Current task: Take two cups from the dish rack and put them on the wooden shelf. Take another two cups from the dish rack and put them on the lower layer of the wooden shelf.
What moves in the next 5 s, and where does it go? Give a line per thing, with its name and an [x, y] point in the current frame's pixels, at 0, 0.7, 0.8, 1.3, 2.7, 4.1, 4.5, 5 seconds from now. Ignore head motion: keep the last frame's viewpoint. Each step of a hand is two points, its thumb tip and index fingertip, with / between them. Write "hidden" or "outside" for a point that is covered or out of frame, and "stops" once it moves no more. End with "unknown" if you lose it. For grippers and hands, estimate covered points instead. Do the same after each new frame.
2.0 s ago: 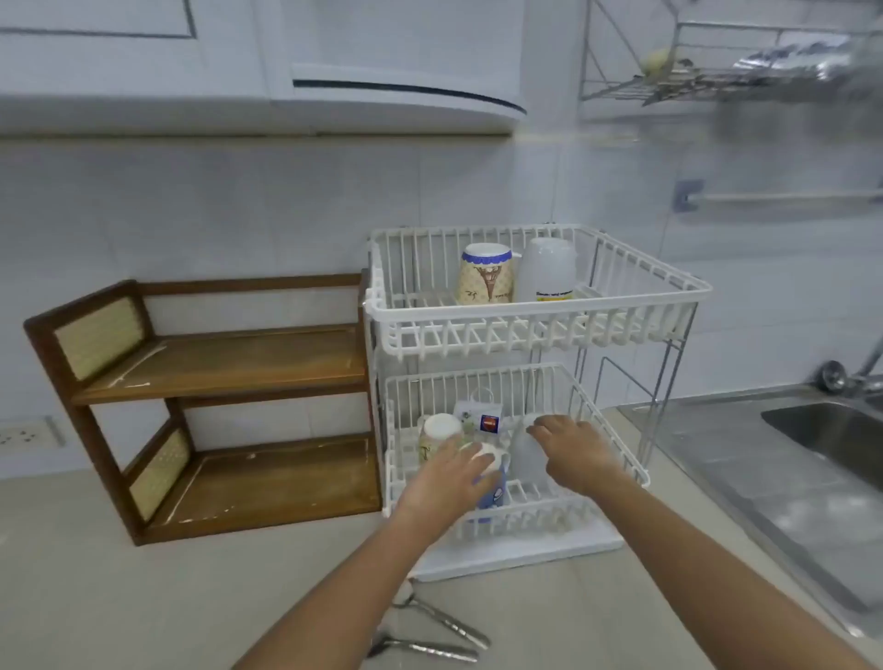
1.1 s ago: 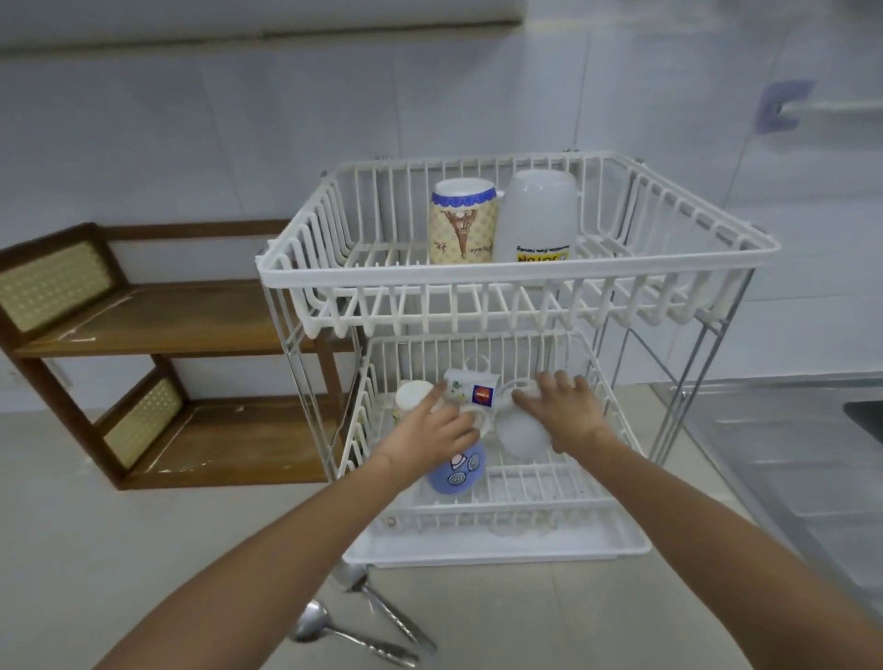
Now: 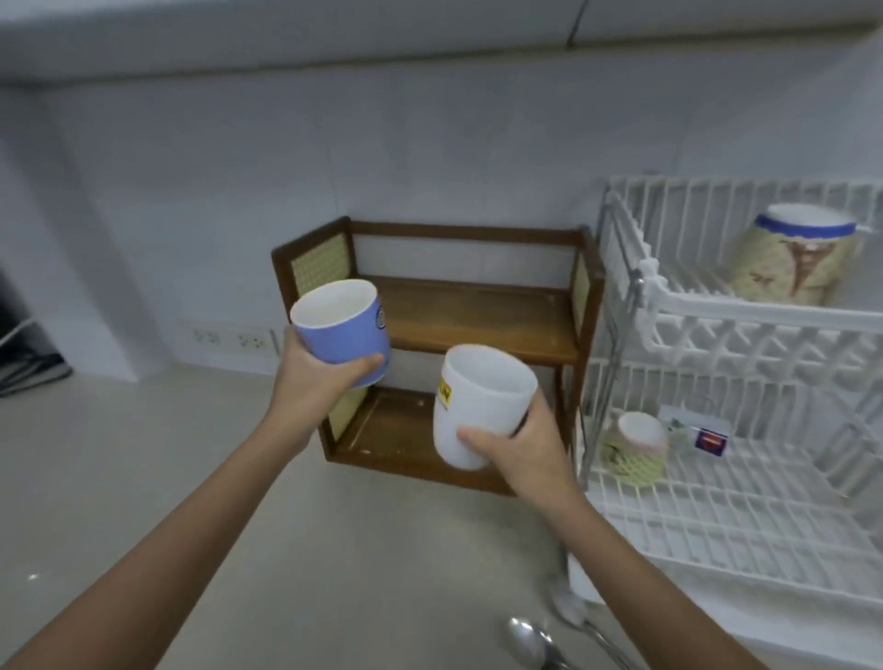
blue cartoon-face mug: [342, 332] [383, 284] [384, 282] [376, 271] [372, 280] stops
large white Jotun mug: [480, 405] [450, 282] stops
cream Eiffel Tower mug: [792, 256] [792, 256] [792, 256] [792, 256] [789, 265] [381, 419] [386, 419] [379, 421]
white Jotun cup: outside outside outside outside outside [456, 417] [448, 417] [447, 423]
left hand: [381, 358]/[323, 312] [402, 297]/[356, 277] [403, 296]/[356, 277] [395, 265]/[349, 238] [748, 229]/[859, 230] [401, 436]/[371, 402] [405, 435]/[369, 402] [386, 445]/[364, 415]
right hand: [457, 440]/[490, 374] [425, 298]/[464, 265] [424, 297]/[464, 264] [444, 247]/[495, 197] outside [421, 443]/[464, 411] [418, 440]/[460, 415] [433, 457]/[460, 433]

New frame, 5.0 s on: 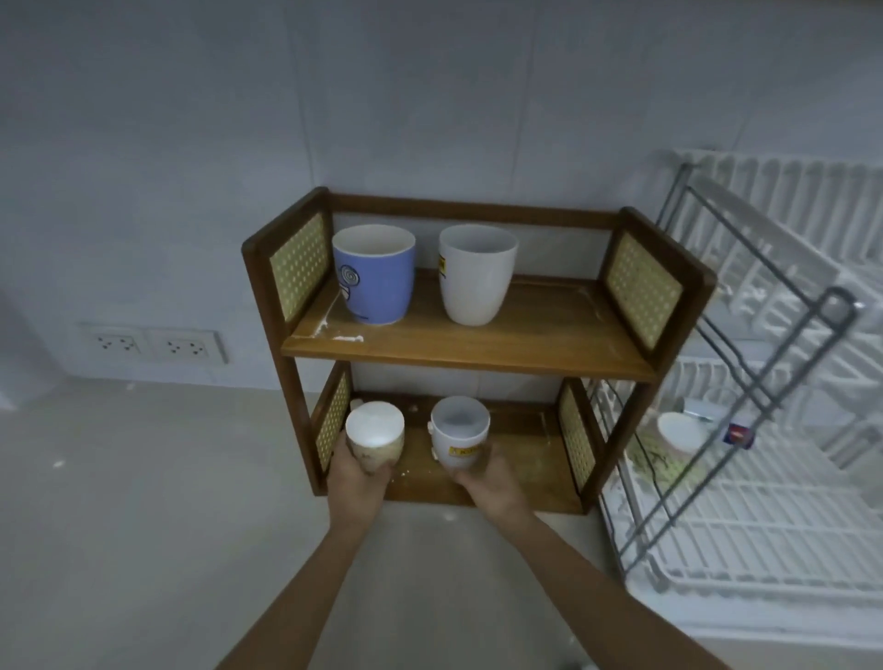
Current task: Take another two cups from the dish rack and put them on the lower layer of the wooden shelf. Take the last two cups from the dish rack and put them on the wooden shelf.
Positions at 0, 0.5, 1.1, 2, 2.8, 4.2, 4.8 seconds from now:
green patterned mug: [669, 449] [669, 449] [662, 428] [679, 458] [621, 602] [504, 428] [532, 446]
slim white mug with red and blue logo: [722, 426] [722, 426] [723, 424] [724, 431] [827, 633] [559, 283] [559, 283]
left hand: [392, 467]/[358, 431] [615, 599]/[645, 577] [692, 464]/[727, 438] [663, 492]/[695, 444] outside/[621, 567] [533, 458]/[482, 399] [561, 469]/[510, 428]
right hand: [451, 476]/[473, 441] [693, 592]/[688, 561] [745, 460]/[754, 425] [728, 455]/[754, 425] [849, 669]/[814, 556] [565, 497]/[574, 472] [487, 556]/[534, 513]

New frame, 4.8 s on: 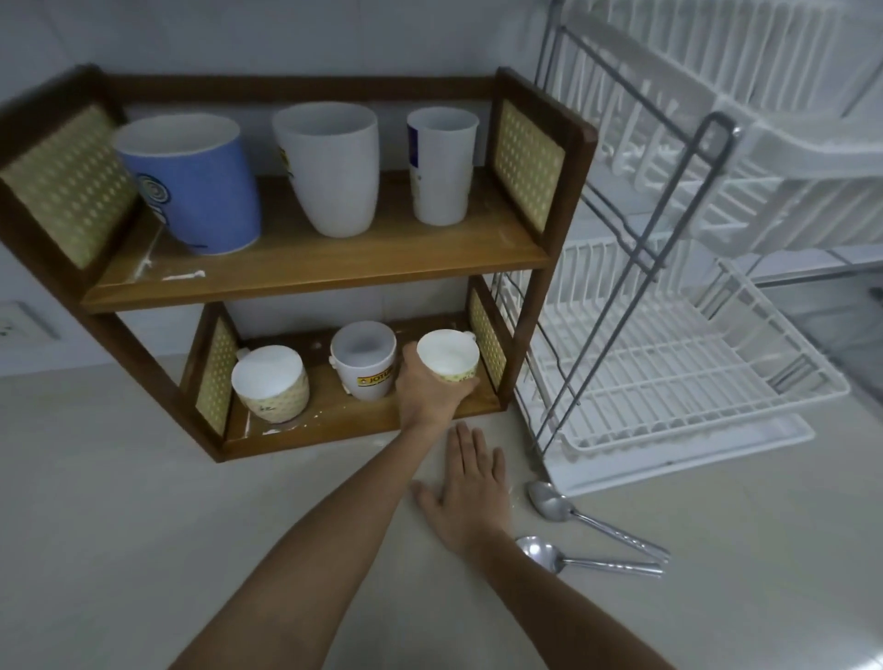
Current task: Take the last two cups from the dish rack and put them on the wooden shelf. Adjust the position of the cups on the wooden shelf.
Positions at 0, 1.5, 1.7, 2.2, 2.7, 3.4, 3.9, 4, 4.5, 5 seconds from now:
large white Jotun mug: [331, 167] [330, 177] [337, 172] [334, 172] [334, 171] [349, 177] [342, 176] [338, 168] stops
cream Eiffel Tower mug: [270, 384] [270, 384] [270, 384] [270, 384] [270, 384] [270, 384] [270, 384] [270, 384] [277, 389] [287, 378]
slim white mug with red and blue logo: [441, 164] [441, 164] [441, 164] [441, 164] [441, 164] [458, 169] [465, 178] [467, 166] stops
left hand: [478, 377]/[422, 347] [227, 133]/[209, 104] [232, 129]/[176, 122] [229, 162]/[204, 94] [225, 160]/[201, 92] [376, 162]/[336, 103] [359, 159]/[333, 71] [342, 168]/[338, 92] [251, 404]/[305, 335] [297, 389]/[294, 335]
right hand: [417, 476]/[458, 424] [268, 158]/[321, 99] [316, 176]/[301, 91] [354, 181]/[298, 93] [307, 171]/[265, 108] [436, 147]/[431, 109] [436, 132]/[418, 82] [425, 122]/[407, 78] [371, 376]/[342, 320] [366, 382]/[342, 320]

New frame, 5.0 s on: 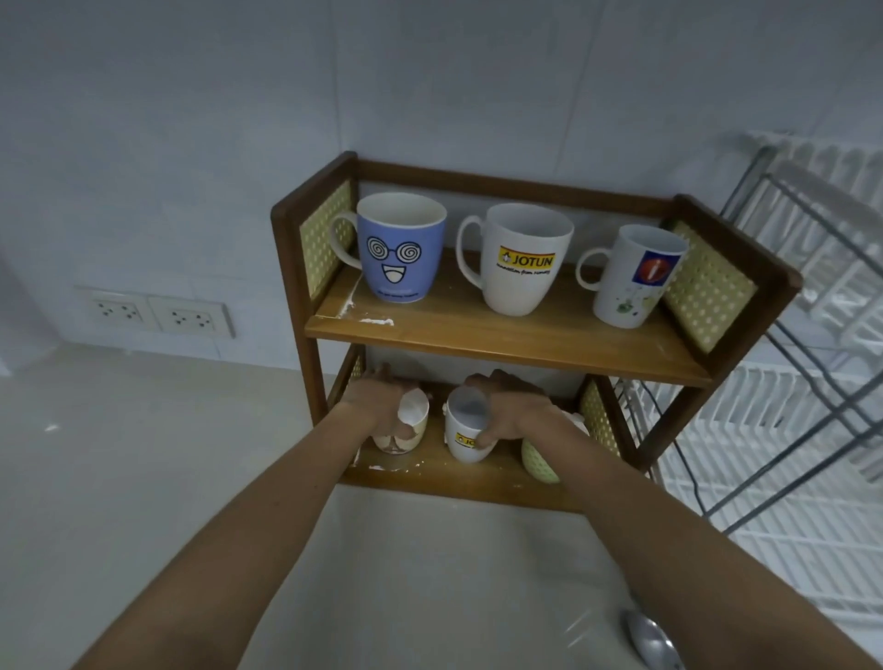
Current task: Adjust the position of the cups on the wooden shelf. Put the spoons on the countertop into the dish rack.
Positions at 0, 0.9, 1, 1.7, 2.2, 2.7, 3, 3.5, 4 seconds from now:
green patterned mug: [546, 456] [550, 456] [552, 455] [554, 441] [563, 436] stops
metal spoon: [654, 645] [654, 645] [654, 645] [654, 645] [654, 645] outside outside outside outside
left hand: [412, 434]/[419, 383] [478, 525]/[449, 472] [476, 529]/[447, 474] [472, 527]/[446, 474] [436, 459]/[405, 411] outside/[588, 644] outside outside [844, 568]/[849, 571]
right hand: [477, 447]/[465, 381] [547, 467]/[547, 411] [566, 472]/[537, 414] [538, 441]/[535, 397] [477, 437]/[483, 386] outside outside outside [830, 524]/[841, 535]

